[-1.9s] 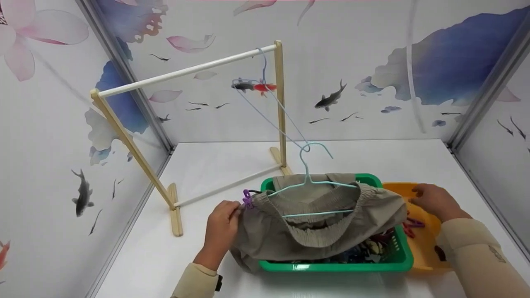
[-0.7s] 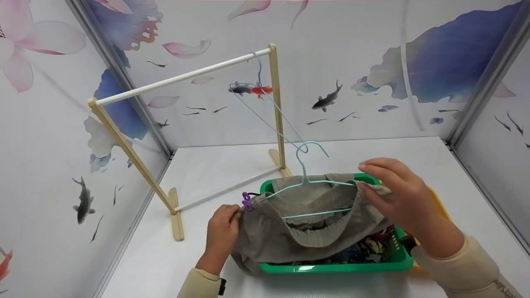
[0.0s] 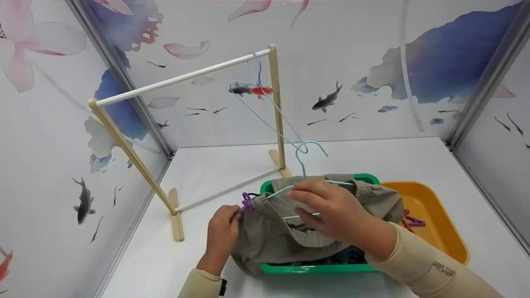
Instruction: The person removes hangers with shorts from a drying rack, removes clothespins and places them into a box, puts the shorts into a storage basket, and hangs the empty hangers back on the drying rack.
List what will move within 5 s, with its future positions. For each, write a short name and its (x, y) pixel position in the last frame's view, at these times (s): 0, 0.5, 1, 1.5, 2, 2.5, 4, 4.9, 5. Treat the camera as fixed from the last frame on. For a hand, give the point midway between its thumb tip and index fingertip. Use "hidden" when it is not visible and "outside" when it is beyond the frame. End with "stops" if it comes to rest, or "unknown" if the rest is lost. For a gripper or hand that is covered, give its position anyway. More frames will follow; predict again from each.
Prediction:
right hand: (294, 203) (268, 210) (256, 204) (250, 204) (251, 205) (250, 208) (246, 210) (249, 207) (251, 207)

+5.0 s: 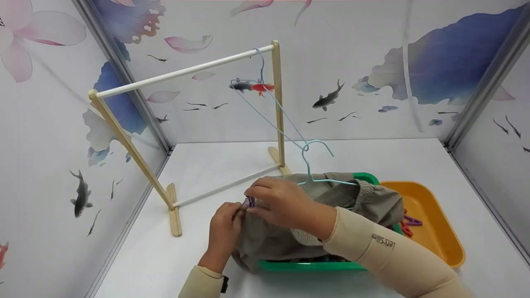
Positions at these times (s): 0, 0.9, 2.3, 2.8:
purple clothespin: (251, 201) (285, 200) (354, 180) (377, 170)
khaki shorts: (298, 236) (303, 231) (314, 223) (314, 223)
right hand: (252, 203) (284, 200) (354, 181) (379, 172)

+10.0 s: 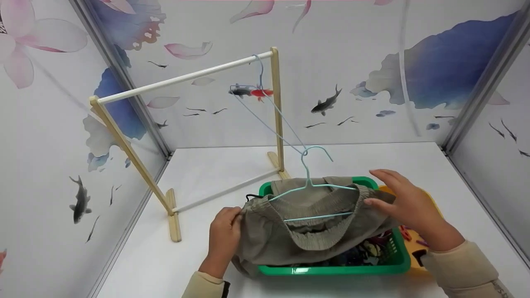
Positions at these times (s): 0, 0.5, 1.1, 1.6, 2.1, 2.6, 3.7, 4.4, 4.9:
teal wire hanger: (311, 199) (312, 199) (315, 200) (318, 198) (327, 195) (331, 196) (345, 187) (360, 178) (364, 169)
khaki shorts: (314, 226) (314, 226) (314, 226) (314, 226) (319, 224) (320, 225) (323, 222) (326, 210) (326, 209)
left hand: (246, 212) (246, 212) (249, 212) (252, 210) (262, 200) (286, 192) (278, 182) (275, 166) (271, 166)
right hand: (370, 188) (359, 193) (361, 199) (369, 192) (377, 191) (379, 194) (393, 188) (406, 184) (406, 184)

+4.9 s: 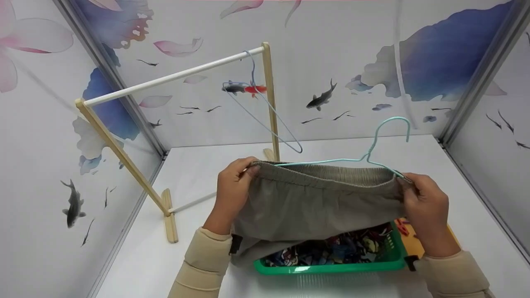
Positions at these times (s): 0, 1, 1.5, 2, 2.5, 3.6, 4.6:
teal wire hanger: (359, 165) (366, 166) (374, 161) (385, 144) (398, 132) (375, 156) (346, 178)
khaki shorts: (321, 207) (325, 209) (331, 213) (339, 207) (349, 207) (344, 218) (333, 224)
left hand: (265, 165) (266, 174) (273, 181) (283, 181) (296, 193) (298, 209) (295, 198)
right hand: (403, 180) (412, 182) (417, 178) (429, 160) (446, 150) (429, 165) (403, 178)

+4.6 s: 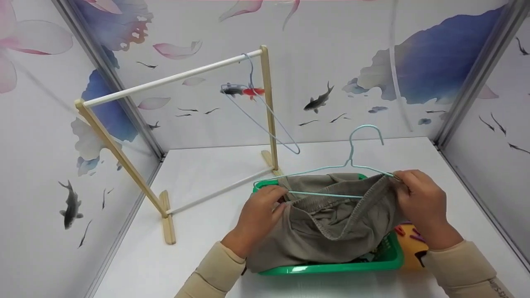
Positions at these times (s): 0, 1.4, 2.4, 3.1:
teal wire hanger: (343, 179) (328, 197) (309, 197) (292, 200)
khaki shorts: (330, 223) (320, 226) stops
left hand: (292, 199) (279, 206) (264, 207) (242, 210)
right hand: (399, 179) (382, 189) (376, 190) (382, 190)

